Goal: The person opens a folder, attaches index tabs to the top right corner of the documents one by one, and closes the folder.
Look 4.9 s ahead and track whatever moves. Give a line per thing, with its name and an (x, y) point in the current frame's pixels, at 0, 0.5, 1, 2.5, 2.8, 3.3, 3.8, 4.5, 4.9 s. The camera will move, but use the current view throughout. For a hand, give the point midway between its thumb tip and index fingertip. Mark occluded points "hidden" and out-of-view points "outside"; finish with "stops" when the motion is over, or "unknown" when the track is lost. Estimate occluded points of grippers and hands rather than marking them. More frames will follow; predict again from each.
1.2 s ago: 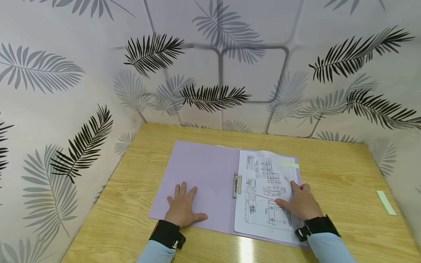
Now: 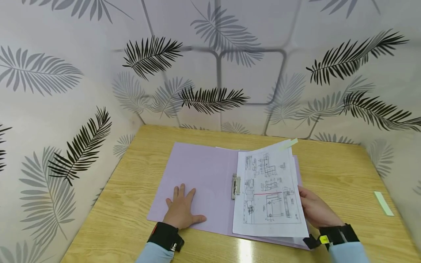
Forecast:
white technical drawing sheet: (266, 192) (265, 189) (226, 181) (223, 189) stops
pale green index tab pad: (383, 204) (383, 204) (383, 204) (383, 204) (383, 204) (383, 204) (380, 199) (343, 195) (320, 196)

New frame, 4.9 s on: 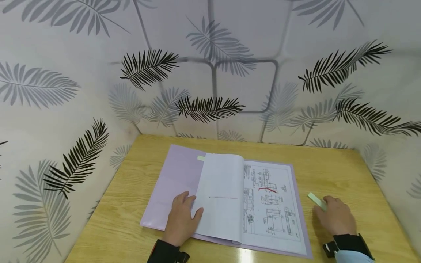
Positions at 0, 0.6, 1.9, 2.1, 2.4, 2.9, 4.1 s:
pale green index tab pad: (318, 202) (317, 204) (239, 233) (239, 232) (241, 232) (242, 231) (253, 226)
left hand: (201, 197) (209, 199) (235, 224) (235, 223) (237, 224) (238, 221) (237, 216)
right hand: (312, 197) (312, 200) (245, 223) (246, 222) (247, 221) (247, 220) (242, 214)

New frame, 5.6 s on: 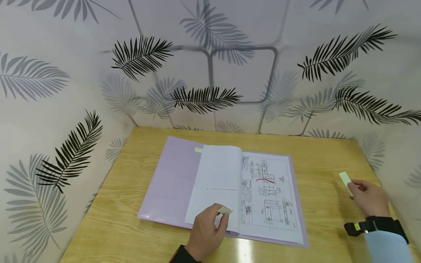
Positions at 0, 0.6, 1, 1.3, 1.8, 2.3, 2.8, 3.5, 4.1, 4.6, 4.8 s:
pale green index tab pad: (347, 182) (364, 191) (365, 191) (368, 191) (369, 195) stops
single pale green index tab: (225, 210) (226, 209) (225, 211) (225, 213) (229, 212) (236, 219) (238, 223) (245, 224) (252, 224) (258, 211) (266, 203)
left hand: (228, 206) (228, 206) (228, 207) (228, 208) (231, 208) (235, 214) (234, 215) (236, 222) (240, 220) (246, 211) (249, 214)
right hand: (341, 179) (361, 189) (360, 192) (362, 191) (319, 173) (241, 209) (238, 216) (247, 214) (244, 214) (257, 204) (264, 195)

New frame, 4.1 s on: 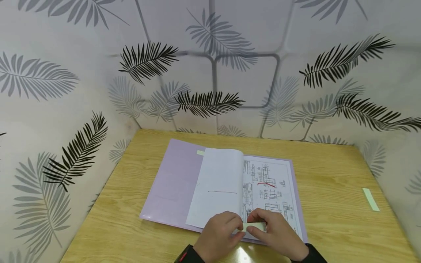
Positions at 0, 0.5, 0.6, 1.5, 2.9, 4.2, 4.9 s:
single pale green index tab: (253, 226) (260, 214) (267, 206) (284, 176) (281, 169) stops
left hand: (241, 223) (248, 214) (250, 216) (257, 223) unknown
right hand: (245, 217) (259, 207) (265, 198) (280, 167) (276, 163) stops

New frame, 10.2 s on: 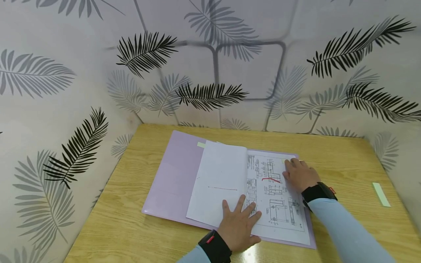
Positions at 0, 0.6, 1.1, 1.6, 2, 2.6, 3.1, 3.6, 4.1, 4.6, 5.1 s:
single pale green index tab: (291, 161) hidden hidden (288, 161) (288, 161) (290, 162) (290, 161) (293, 161) (296, 161) stops

